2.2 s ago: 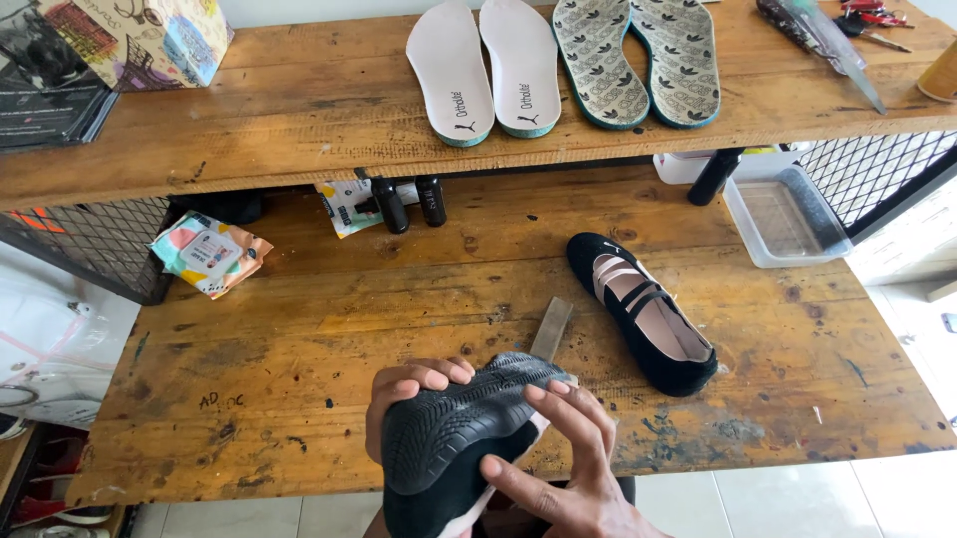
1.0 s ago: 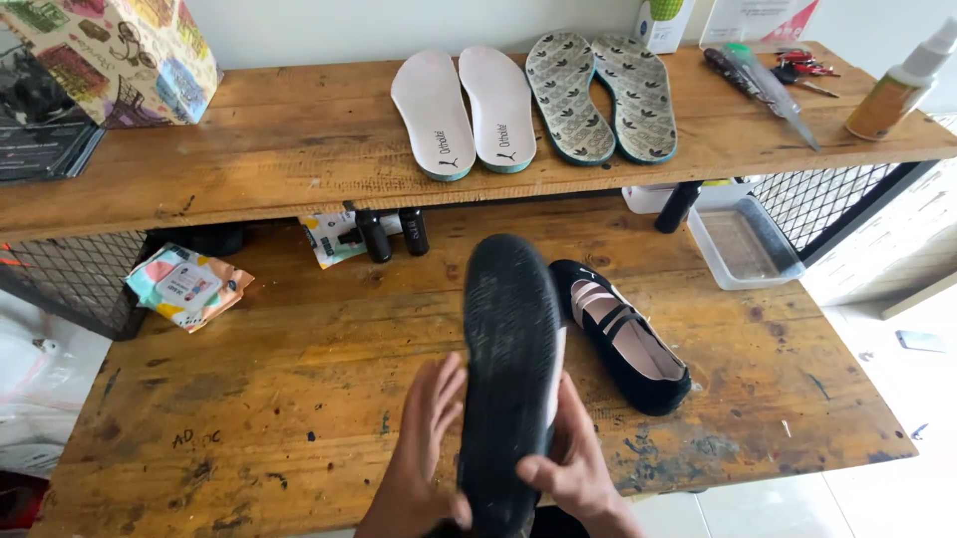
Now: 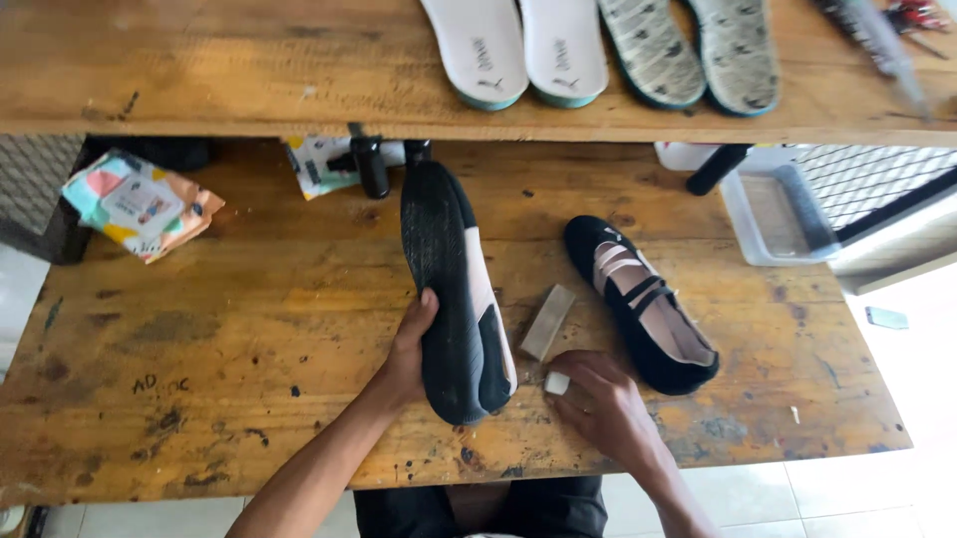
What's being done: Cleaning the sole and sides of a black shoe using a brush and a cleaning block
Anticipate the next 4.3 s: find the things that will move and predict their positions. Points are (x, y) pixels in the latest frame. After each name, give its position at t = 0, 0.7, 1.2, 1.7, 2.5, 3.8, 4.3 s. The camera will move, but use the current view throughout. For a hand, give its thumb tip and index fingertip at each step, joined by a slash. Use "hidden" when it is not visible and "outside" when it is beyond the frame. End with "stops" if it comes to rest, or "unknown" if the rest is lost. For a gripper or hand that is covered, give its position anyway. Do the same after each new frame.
black and pink flat shoe: (456, 296) (460, 306) (476, 338) (501, 360) stops
white cleaning block: (556, 384) (509, 435) (526, 425) (551, 449) (546, 429) (526, 485) (517, 499)
left hand: (430, 292)/(466, 287) (423, 281)/(490, 267) (457, 309)/(481, 287) (480, 335)/(499, 300) (474, 323)/(497, 295) (468, 330)/(490, 300) (467, 332)/(488, 300)
right hand: (546, 397)/(551, 368) (502, 472)/(507, 432) (520, 462)/(527, 418) (539, 497)/(552, 468) (537, 472)/(547, 453) (531, 516)/(526, 485) (523, 522)/(521, 495)

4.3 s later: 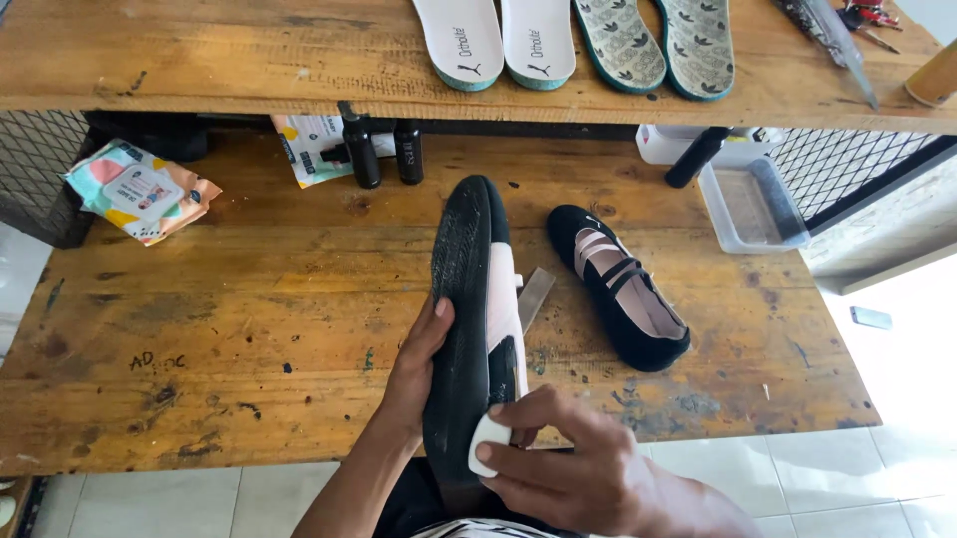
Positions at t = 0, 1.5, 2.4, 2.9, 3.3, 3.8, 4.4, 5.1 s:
black and pink flat shoe: (474, 332) (481, 349) (482, 356) (480, 348) (471, 332) (467, 329) (495, 321) (504, 338)
white cleaning block: (489, 445) (524, 387) (520, 394) (504, 432) (490, 469) (506, 399) (557, 407) (518, 436)
left hand: (448, 303)/(470, 278) (458, 328)/(468, 299) (456, 328)/(478, 295) (455, 317)/(474, 297) (444, 303)/(473, 291) (446, 290)/(491, 298) (408, 358)/(482, 318) (456, 431)/(464, 346)
right hand: (494, 465)/(492, 440) (518, 432)/(524, 412) (512, 434)/(514, 412) (506, 485)/(496, 452) (496, 496)/(489, 466) (501, 428)/(511, 399) (539, 428)/(571, 412) (499, 452)/(523, 434)

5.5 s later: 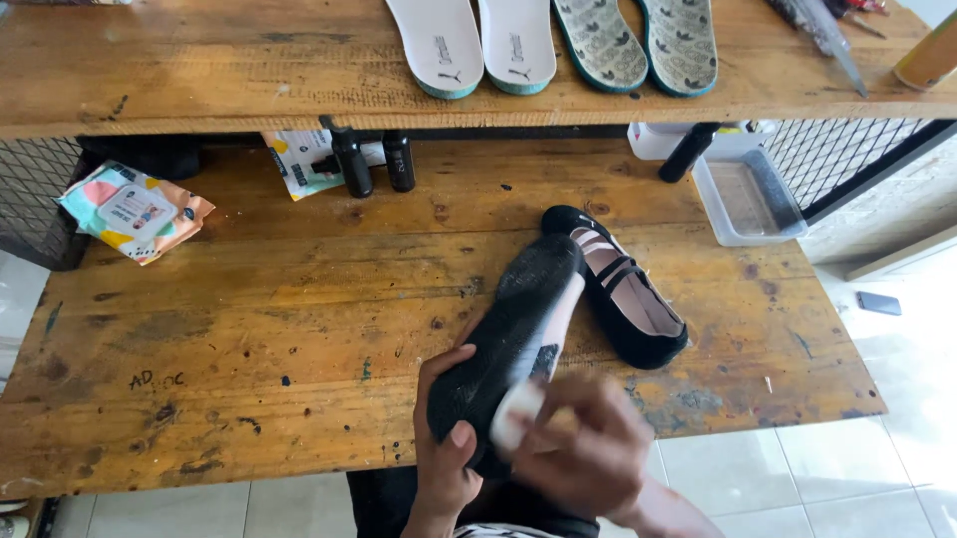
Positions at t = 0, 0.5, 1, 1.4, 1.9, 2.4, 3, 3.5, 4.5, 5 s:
black and pink flat shoe: (507, 347) (495, 339) (489, 339) (495, 339) (498, 349) (500, 347) (487, 341) (476, 339) (489, 353) (490, 353)
white cleaning block: (517, 415) (527, 392) (512, 439) (500, 465) (564, 403) (536, 413) (524, 421) (529, 425) (523, 424) (515, 450)
left hand: (462, 429)/(474, 354) (467, 437)/(462, 354) (463, 410)/(458, 343) (455, 402)/(459, 341) (455, 423)/(458, 352) (475, 450)/(467, 364) (475, 467)/(455, 377) (487, 487)/(452, 394) (446, 500)/(441, 395) (438, 464)/(443, 374)
right hand: (501, 457)/(509, 430) (508, 429)/(525, 420) (513, 493)/(499, 462) (506, 487)/(498, 464) (554, 430)/(560, 401) (526, 447)/(541, 402) (509, 438)/(534, 396) (511, 439)/(540, 403) (516, 441)/(533, 399) (513, 462)/(528, 425)

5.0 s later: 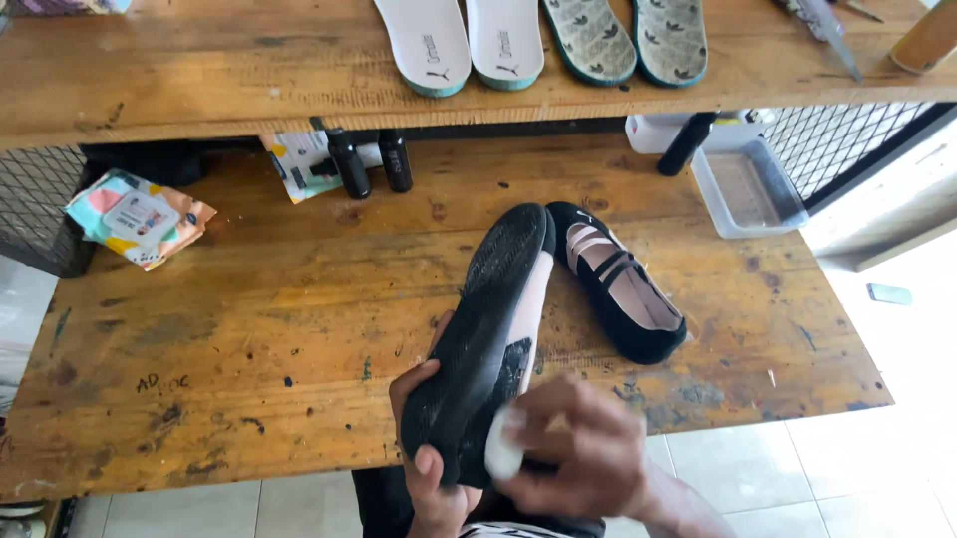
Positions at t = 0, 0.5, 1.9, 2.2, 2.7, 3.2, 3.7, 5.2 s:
black and pink flat shoe: (480, 347) (474, 343) (484, 351) (482, 349) (491, 354) (486, 355) (491, 356) (457, 340)
white cleaning block: (505, 442) (547, 386) (546, 391) (548, 411) (510, 423) (516, 435) (513, 443) (516, 448)
left hand: (427, 456)/(434, 368) (421, 465)/(427, 374) (403, 475)/(426, 382) (397, 459)/(426, 371) (416, 447)/(441, 366) (424, 449)/(443, 364) (425, 444)/(442, 366) (409, 449)/(410, 364)
right hand: (504, 454)/(518, 417) (527, 408)/(559, 369) (528, 425)/(566, 382) (530, 444)/(566, 396) (500, 463)/(514, 435) (511, 467)/(516, 451) (507, 479)/(511, 448) (579, 426)/(613, 430)

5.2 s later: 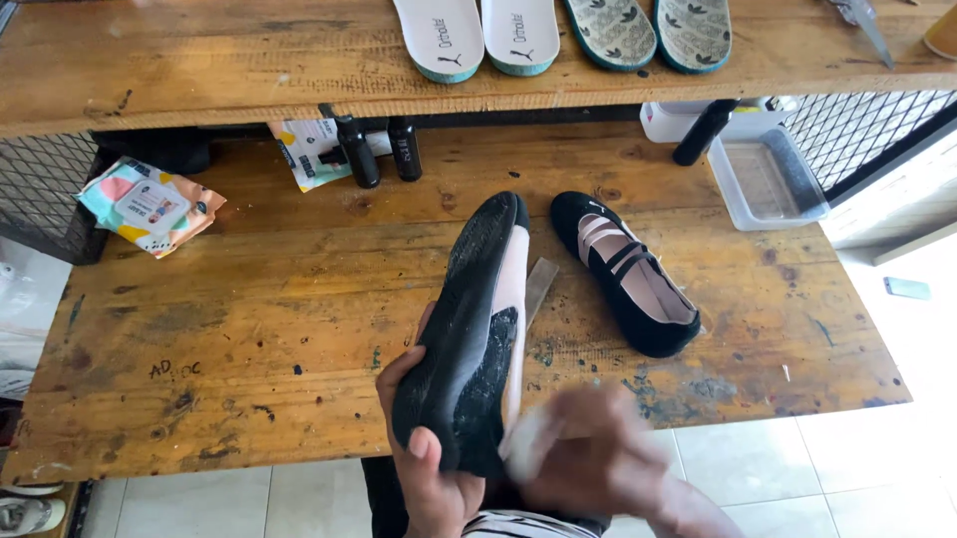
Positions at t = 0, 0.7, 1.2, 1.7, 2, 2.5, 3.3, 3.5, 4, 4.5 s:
black and pink flat shoe: (467, 335) (466, 338) (460, 336) (467, 332) (473, 329) (465, 332) (483, 356) (482, 357) (490, 353) (455, 357)
white cleaning block: (526, 444) (514, 476) (540, 446) (512, 457) (507, 452) (500, 416) (529, 408) (552, 344) (520, 391) (577, 353)
left hand: (419, 444)/(419, 358) (411, 438)/(414, 359) (397, 427)/(408, 356) (450, 440)/(428, 364) (462, 452)/(442, 369) (445, 452)/(432, 370) (409, 491)/(423, 401) (411, 485)/(429, 398) (411, 480)/(432, 394) (368, 446)/(401, 373)
right hand: (591, 423)/(625, 427) (525, 498)/(527, 484) (531, 465)/(557, 442) (507, 487)/(519, 459) (499, 475)/(510, 441) (489, 424)/(509, 398) (527, 429)/(551, 376) (534, 382)/(560, 353) (509, 410)/(531, 378) (566, 365)/(568, 339)

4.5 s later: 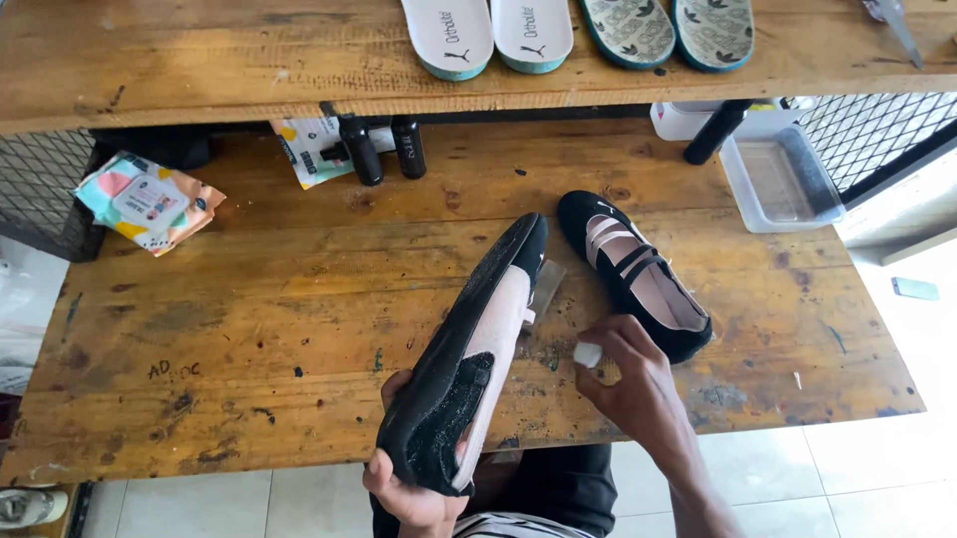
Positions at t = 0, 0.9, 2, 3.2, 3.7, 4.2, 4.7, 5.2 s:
black and pink flat shoe: (464, 359) (427, 346) (443, 330) (456, 342) (470, 327) (481, 346) (472, 403) (470, 408)
wooden shoe brush: (546, 288) (534, 300) (508, 479) (537, 331) (589, 365) (627, 498) (730, 535) outside
left hand: (374, 450)/(408, 374) (401, 439)/(385, 369) (436, 406)/(410, 358) (433, 441)/(426, 374) (371, 427)/(412, 350) (412, 498)/(418, 393) outside/(417, 441) outside/(414, 423)
right hand: (576, 366)/(578, 340) (531, 343)/(547, 257) (519, 527)/(487, 470) (516, 381)/(514, 298) (566, 407)/(566, 321) (583, 472)/(589, 387) (581, 436)/(629, 333) outside/(587, 428)

